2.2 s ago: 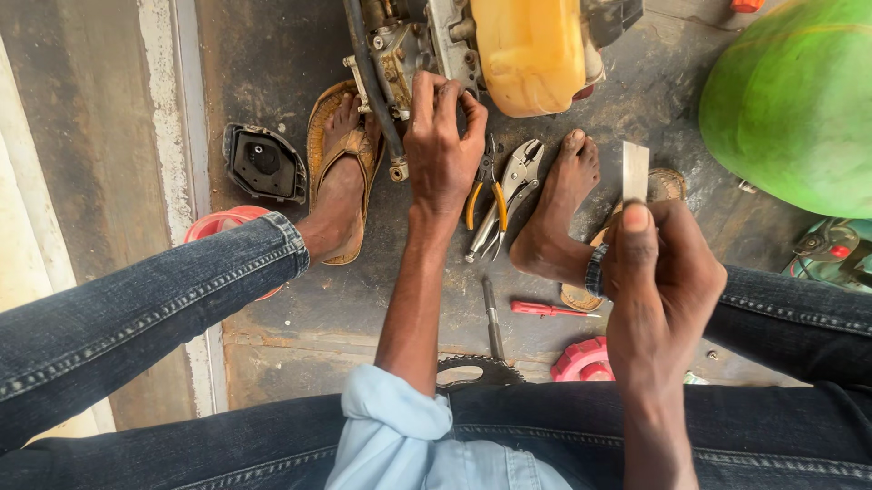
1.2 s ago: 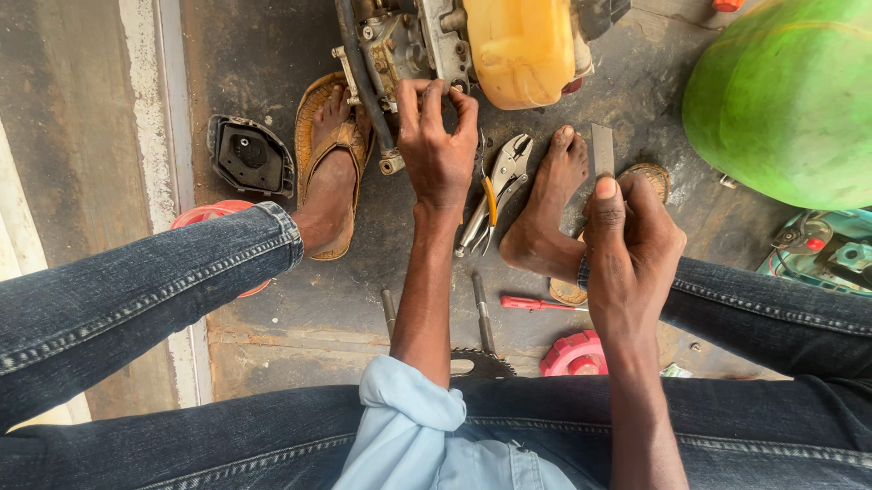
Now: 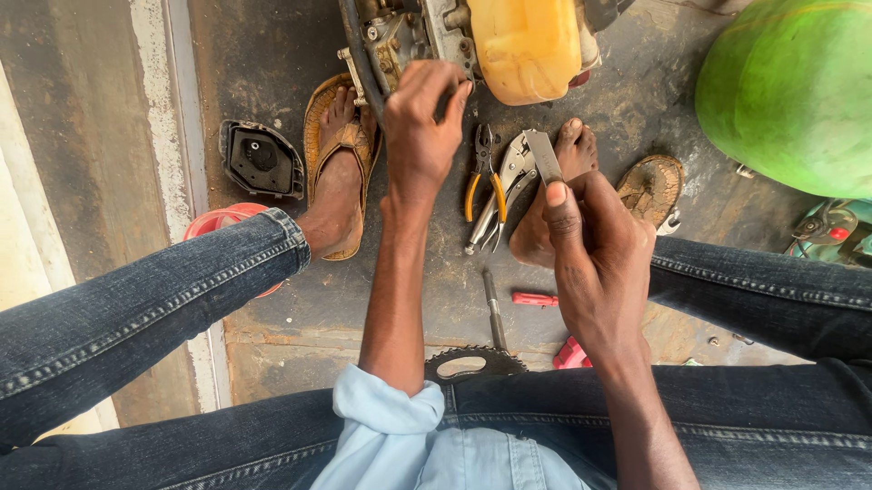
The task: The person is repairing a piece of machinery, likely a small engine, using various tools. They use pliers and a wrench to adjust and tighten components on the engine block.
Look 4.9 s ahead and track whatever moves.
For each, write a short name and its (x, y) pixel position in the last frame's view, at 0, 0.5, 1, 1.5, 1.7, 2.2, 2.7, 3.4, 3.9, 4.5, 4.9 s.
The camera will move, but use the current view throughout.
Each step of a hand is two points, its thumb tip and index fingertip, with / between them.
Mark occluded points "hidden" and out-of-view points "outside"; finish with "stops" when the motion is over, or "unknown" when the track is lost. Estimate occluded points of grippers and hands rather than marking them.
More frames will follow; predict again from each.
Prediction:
flat metal blade knife: (548, 166) (538, 163) (541, 128) (516, 106) (501, 109) (500, 112) (487, 113) (490, 113) (469, 75) (462, 60) (451, 67)
left hand: (465, 81)/(462, 83) (443, 87)/(463, 80) (444, 94)/(464, 81) (445, 78)/(455, 59) (455, 73)/(456, 50) (438, 70)/(445, 60) (437, 75)/(447, 66) (450, 103)/(454, 88) (422, 106)/(432, 91) (444, 95)/(439, 73) (435, 86)/(434, 72)
right hand: (552, 185)/(557, 225) (546, 182)/(554, 217) (547, 145)/(553, 160) (522, 121)/(534, 131) (508, 123)/(518, 128) (507, 131)/(518, 136) (494, 130)/(508, 137) (501, 126)/(514, 130) (494, 82)/(482, 71) (483, 64)/(479, 55) (476, 75)/(466, 59)

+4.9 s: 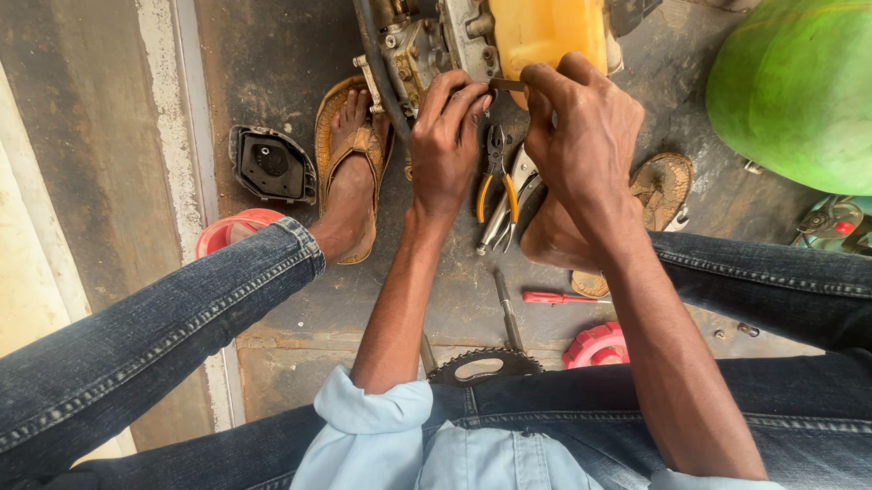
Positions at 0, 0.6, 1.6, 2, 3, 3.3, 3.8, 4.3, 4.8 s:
flat metal blade knife: (510, 86) (506, 93) (499, 109) (497, 119) (495, 111) (499, 112) (506, 121) (508, 111) (500, 142)
left hand: (482, 103)/(482, 88) (468, 90)/(483, 69) (461, 106)/(483, 75) (457, 114)/(479, 76) (453, 102)/(467, 77) (461, 104)/(480, 86) (467, 113)/(480, 90) (487, 99)/(487, 85) (480, 99)/(476, 90)
right hand: (536, 94)/(527, 77) (533, 97)/(535, 104) (515, 128)/(518, 135) (510, 141)/(509, 143) (509, 129)/(511, 133) (511, 128)/(514, 134) (516, 136)/(520, 136) (516, 133)/(521, 139) (499, 153)/(501, 155)

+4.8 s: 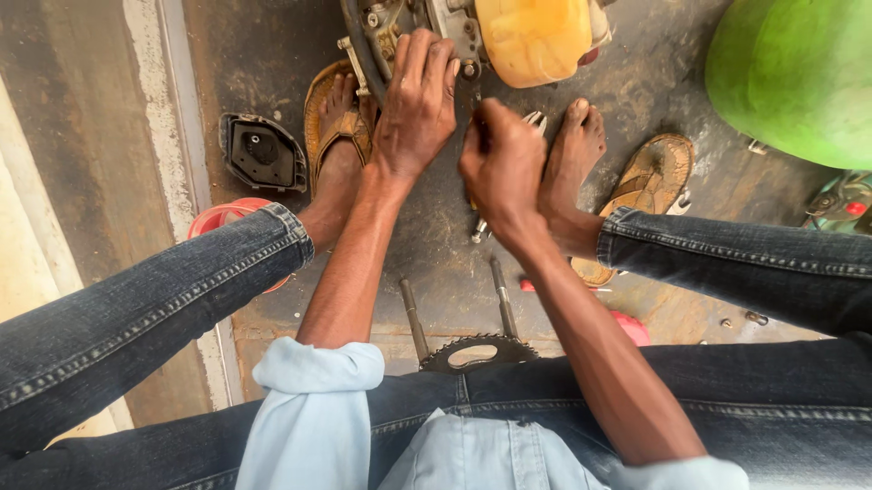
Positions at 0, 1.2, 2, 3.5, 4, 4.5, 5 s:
flat metal blade knife: (478, 105) (501, 103) (480, 77) (435, 72) stops
left hand: (458, 61)/(454, 52) (474, 83)/(451, 76) (446, 77)/(426, 71) (425, 76)/(425, 58) (431, 63)/(428, 60) stops
right hand: (477, 117)/(480, 119) (518, 114)/(521, 111) (496, 88)/(501, 85) (442, 80)/(459, 102) (437, 86)/(445, 103) stops

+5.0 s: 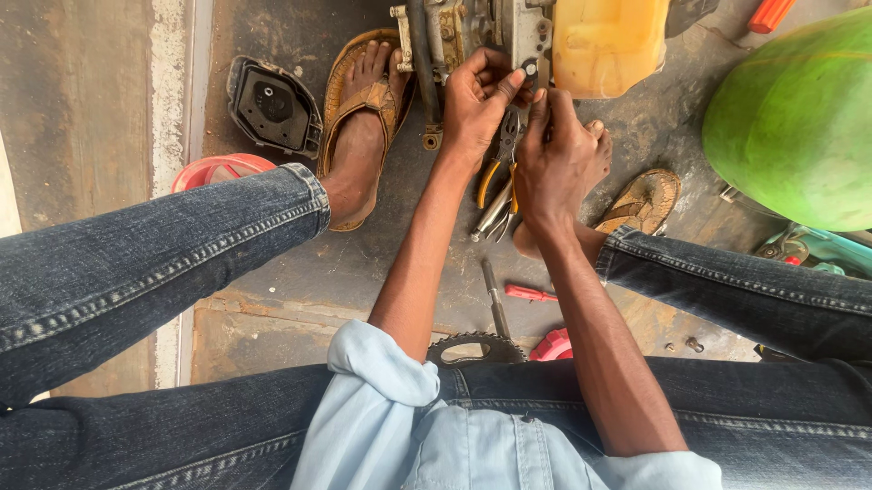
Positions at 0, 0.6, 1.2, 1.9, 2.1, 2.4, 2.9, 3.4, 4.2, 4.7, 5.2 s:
flat metal blade knife: (542, 76) (544, 67) (543, 68) (539, 63) (538, 63) (537, 70) (536, 70) (537, 63) (552, 90) (538, 74) (525, 59)
left hand: (533, 63)/(527, 58) (529, 61)/(526, 58) (527, 61)/(523, 56) (525, 58)/(521, 55) (527, 56)/(523, 53) (528, 54)/(524, 52) (525, 56)/(520, 53) (526, 54)/(522, 50) (523, 56)/(532, 41) (515, 33)/(525, 19) (520, 38)/(509, 37)
right hand: (541, 94)/(539, 108) (545, 82)/(546, 111) (543, 78)/(543, 97) (540, 70)/(543, 94) (540, 66)/(539, 95) (538, 72)/(538, 102) (536, 75)/(533, 100) (537, 79)/(540, 105) (550, 77)/(546, 93) (542, 74)/(555, 58) (525, 70)/(522, 88)

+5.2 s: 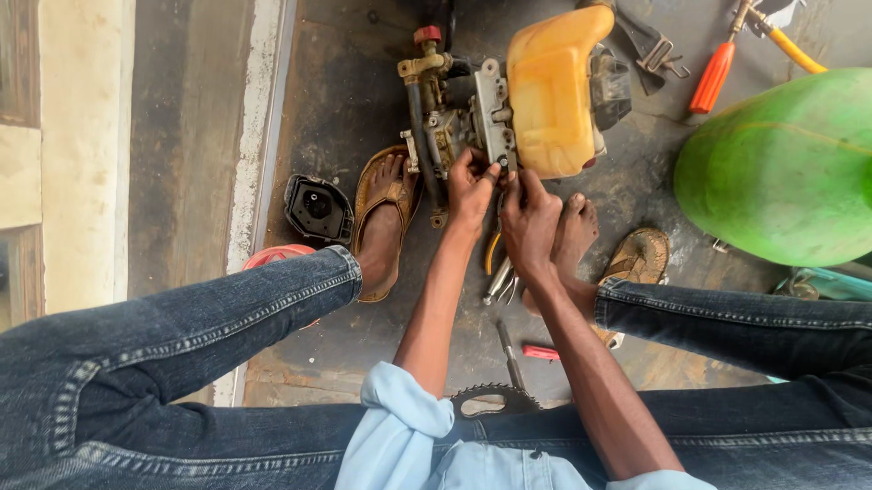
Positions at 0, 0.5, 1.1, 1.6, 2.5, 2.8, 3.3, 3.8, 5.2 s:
flat metal blade knife: (512, 163) (513, 172) (549, 191) (542, 177) (527, 152) (509, 150) stops
left hand: (507, 149)/(499, 149) (506, 152)/(499, 150) (511, 170)/(505, 151) (512, 171)/(509, 157) (507, 171)/(504, 158) (490, 163)/(489, 151) (489, 163)/(490, 161) (488, 121)/(482, 125) (484, 116)/(476, 123)
right hand: (513, 171)/(514, 184) (516, 174)/(514, 189) (546, 185)/(543, 198) (476, 245)/(475, 238) (538, 158)/(544, 160) (520, 153)/(528, 158) (516, 149)/(528, 151) (519, 151)/(526, 149) (519, 152)/(527, 156)

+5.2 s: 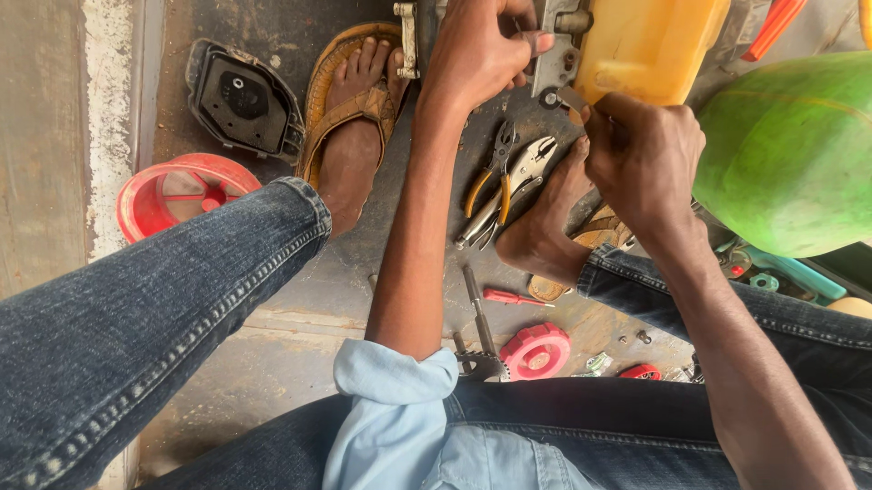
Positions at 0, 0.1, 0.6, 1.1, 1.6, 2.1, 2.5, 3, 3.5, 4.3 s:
left hand: (546, 36)/(529, 41) (549, 35)/(532, 40) (544, 28)/(513, 41) (547, 23)/(517, 43) (541, 26)/(514, 46) (552, 31)/outside (550, 38)/(525, 52) (545, 43)/(525, 56) (547, 39)/(523, 53) (548, 35)/(523, 47)
right hand: (590, 111)/(595, 118) (586, 111)/(589, 123) (591, 112)/(595, 124) (589, 110)/(595, 119) (576, 117)/(579, 138) (579, 115)/(590, 142) (577, 108)/(591, 128) (573, 101)/(578, 128) (575, 110)/(591, 144) (589, 109)/(594, 123)

